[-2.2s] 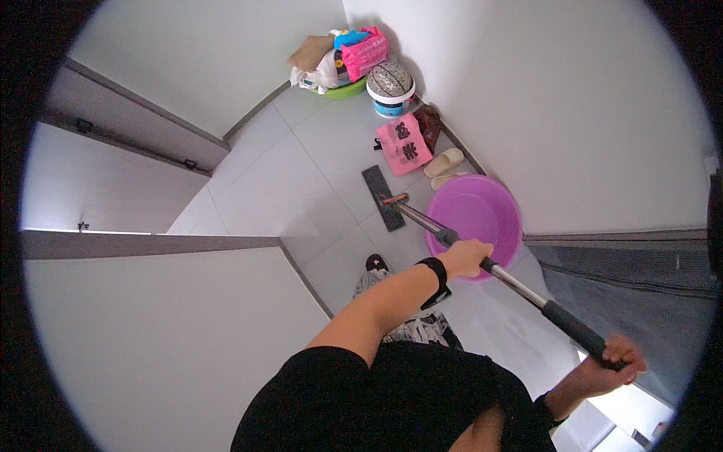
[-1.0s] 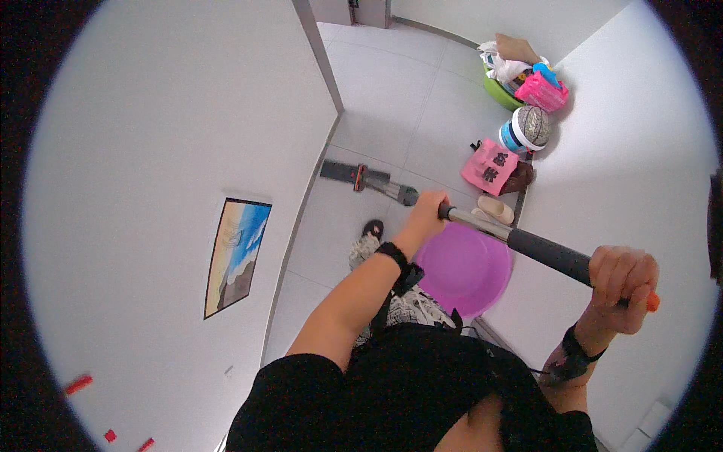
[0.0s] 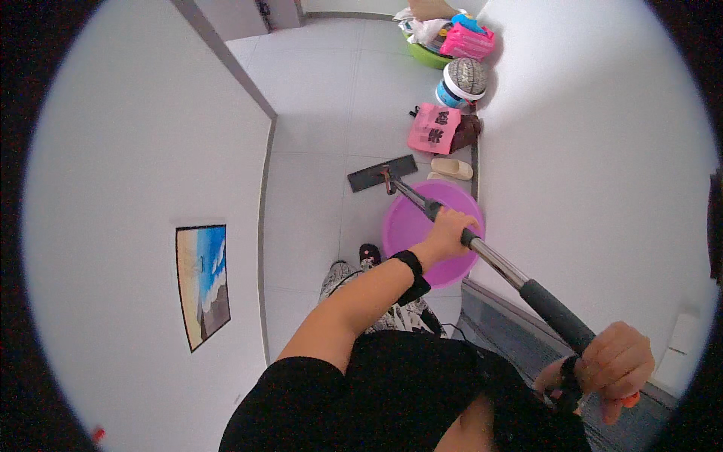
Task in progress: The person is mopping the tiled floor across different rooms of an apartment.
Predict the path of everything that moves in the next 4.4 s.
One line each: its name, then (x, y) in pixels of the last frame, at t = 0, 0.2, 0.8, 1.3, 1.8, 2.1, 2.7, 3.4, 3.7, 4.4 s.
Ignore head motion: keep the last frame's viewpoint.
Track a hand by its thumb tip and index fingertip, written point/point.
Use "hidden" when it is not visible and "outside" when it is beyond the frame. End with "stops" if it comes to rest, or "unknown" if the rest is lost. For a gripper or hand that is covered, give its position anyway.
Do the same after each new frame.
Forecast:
flat mop with metal pole: (433, 209) (420, 238) (327, 318) (331, 232) (373, 380) (413, 429) (428, 437) (326, 392) (312, 417) outside
left hand: (467, 238)/(476, 223) (466, 263)/(467, 251) (392, 296)/(395, 286) (362, 235)/(369, 227) (410, 367)/(417, 363) (431, 418)/(442, 416) (453, 436)/(460, 434) (369, 356)/(372, 355) (356, 363)/(353, 363) (358, 426)/(357, 425)
right hand: (608, 422)/(604, 396) (632, 417)/(612, 405) outside (398, 373)/(401, 378) outside outside outside outside outside outside

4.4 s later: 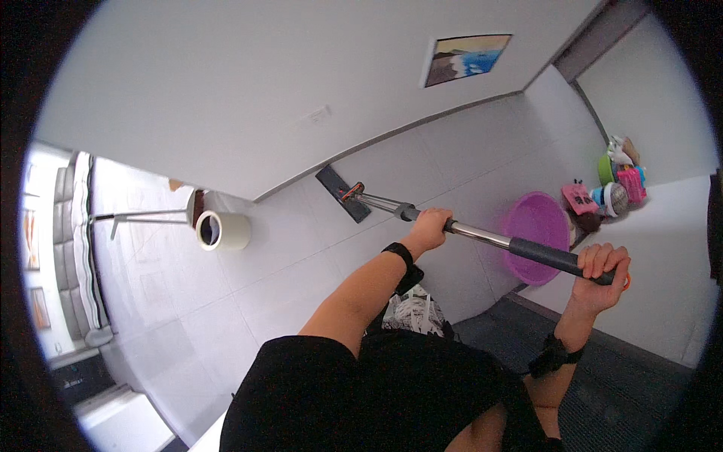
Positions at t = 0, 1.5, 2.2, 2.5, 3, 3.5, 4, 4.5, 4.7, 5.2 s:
flat mop with metal pole: (408, 212) (369, 306) (544, 323) (542, 339) (538, 369) (541, 375) (527, 389) (516, 390) (513, 386) (472, 392)
left hand: (442, 228)/(447, 224) (400, 298)/(381, 273) (509, 338)/(523, 324) (510, 353)/(510, 344) (499, 374)/(502, 369) (509, 362)/(515, 359) (489, 373)/(492, 375) (488, 373)/(490, 375) (487, 367)/(490, 368) (447, 370)/(455, 368)
right hand: (627, 259)/(611, 269) (529, 364)/(524, 361) outside outside outside outside outside outside outside (406, 451)/(406, 451)

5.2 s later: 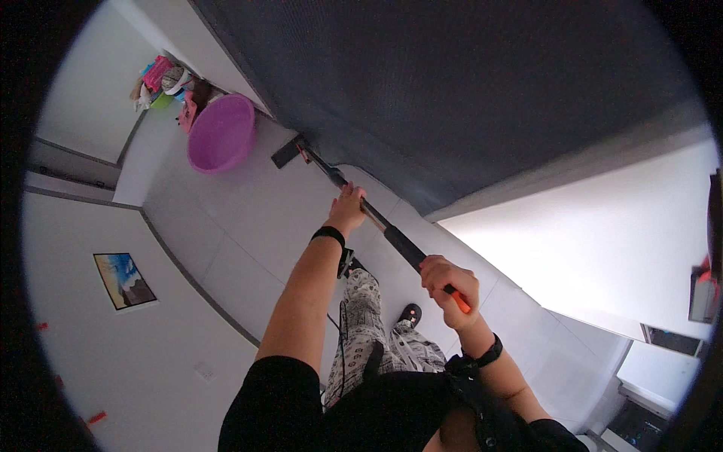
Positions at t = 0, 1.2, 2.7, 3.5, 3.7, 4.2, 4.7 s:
flat mop with metal pole: (338, 179) (464, 355) (398, 299) (512, 396) (481, 383) (354, 338) (455, 379)
left hand: (364, 203)/(362, 190) (482, 378)/(483, 371) (394, 295)/(398, 280) (522, 395)/(527, 394) (493, 370)/(500, 368) (367, 315)/(368, 310) (452, 357)/(458, 353)
right hand: (443, 287)/(444, 290) outside (482, 418)/(485, 420) outside outside (466, 428)/(465, 428) (545, 435)/(543, 435)

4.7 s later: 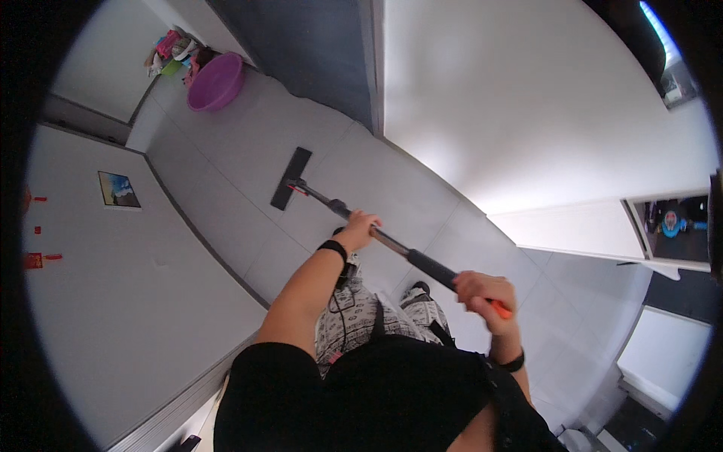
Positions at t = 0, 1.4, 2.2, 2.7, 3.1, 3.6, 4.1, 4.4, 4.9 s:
flat mop with metal pole: (339, 208) (332, 321) (438, 352) (333, 383) (310, 390) (293, 396) (274, 404) (285, 410) (273, 397)
left hand: (371, 232)/(379, 227) (389, 297)/(390, 290) (485, 323)/(487, 315) (388, 337)/(386, 331) (371, 337)/(367, 334) (346, 329)/(340, 325) (319, 337)/(310, 336) (331, 341)/(319, 341) (320, 333)/(308, 330)
right hand: (474, 302)/(476, 309) (511, 405)/(511, 401) (634, 404)/(618, 396) outside/(511, 443) outside outside outside outside outside

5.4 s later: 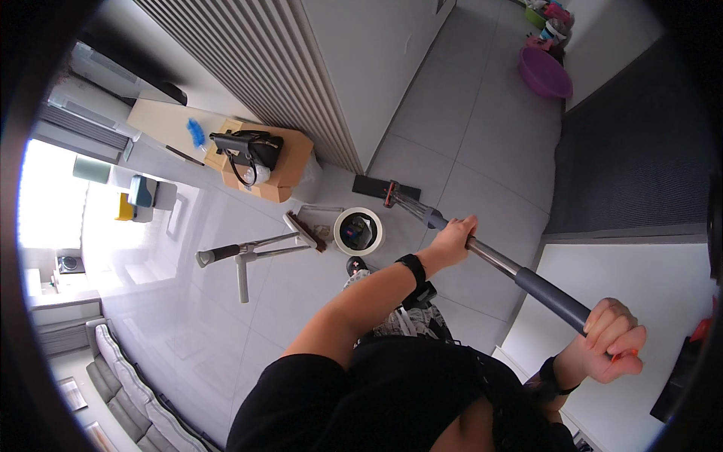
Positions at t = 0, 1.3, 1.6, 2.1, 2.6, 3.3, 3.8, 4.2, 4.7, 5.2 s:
flat mop with metal pole: (435, 219) (459, 230) (493, 246) (521, 275) (509, 272) (387, 294) (383, 350) (413, 418) (456, 409) (561, 316)
left hand: (464, 243)/(470, 233) (476, 265)/(489, 243) (501, 285)/(518, 261) (519, 315)/(537, 293) (518, 309)/(526, 295) (428, 319)/(429, 314) (423, 353)/(419, 349) (430, 400)/(432, 395) (455, 371)/(456, 364) (530, 308)/(542, 301)
right hand: (638, 369)/(611, 350) (624, 391)/(611, 365) (625, 416)/(628, 387) (614, 451)/(614, 431) (623, 438)/(618, 427) outside outside outside outside (579, 447)/(583, 429)

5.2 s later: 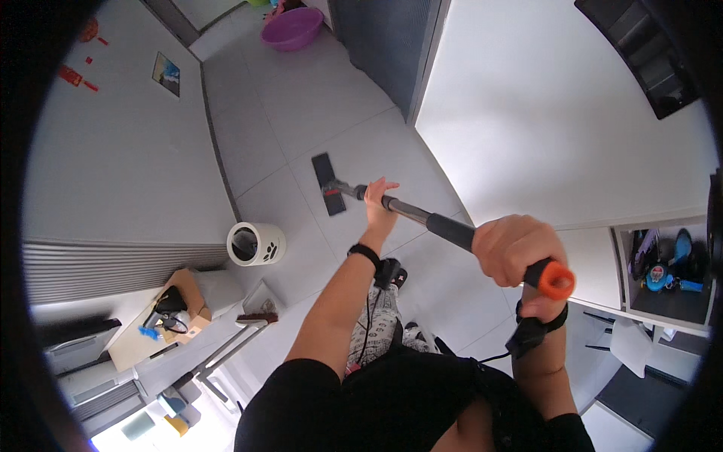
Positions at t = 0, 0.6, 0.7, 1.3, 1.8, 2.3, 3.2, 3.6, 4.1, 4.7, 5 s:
flat mop with metal pole: (363, 193) (453, 174) (462, 180) (495, 265) (494, 367) (489, 407) (430, 310) (409, 366) (500, 400) (525, 426) (522, 422)
left hand: (398, 202)/(395, 185) (461, 212)/(472, 214) (466, 220)/(476, 221) (479, 293)/(485, 297) (473, 388)/(474, 390) (466, 430)/(466, 431) (433, 331)/(434, 327) (425, 367)/(426, 361) (483, 385)/(491, 381) (504, 431)/(508, 434) (514, 426)/(519, 427)
right hand: (536, 326)/(530, 281) (602, 282)/(596, 283) (599, 298)/(594, 298) (569, 409)/(562, 408) outside outside (549, 444)/(530, 444) outside outside outside outside

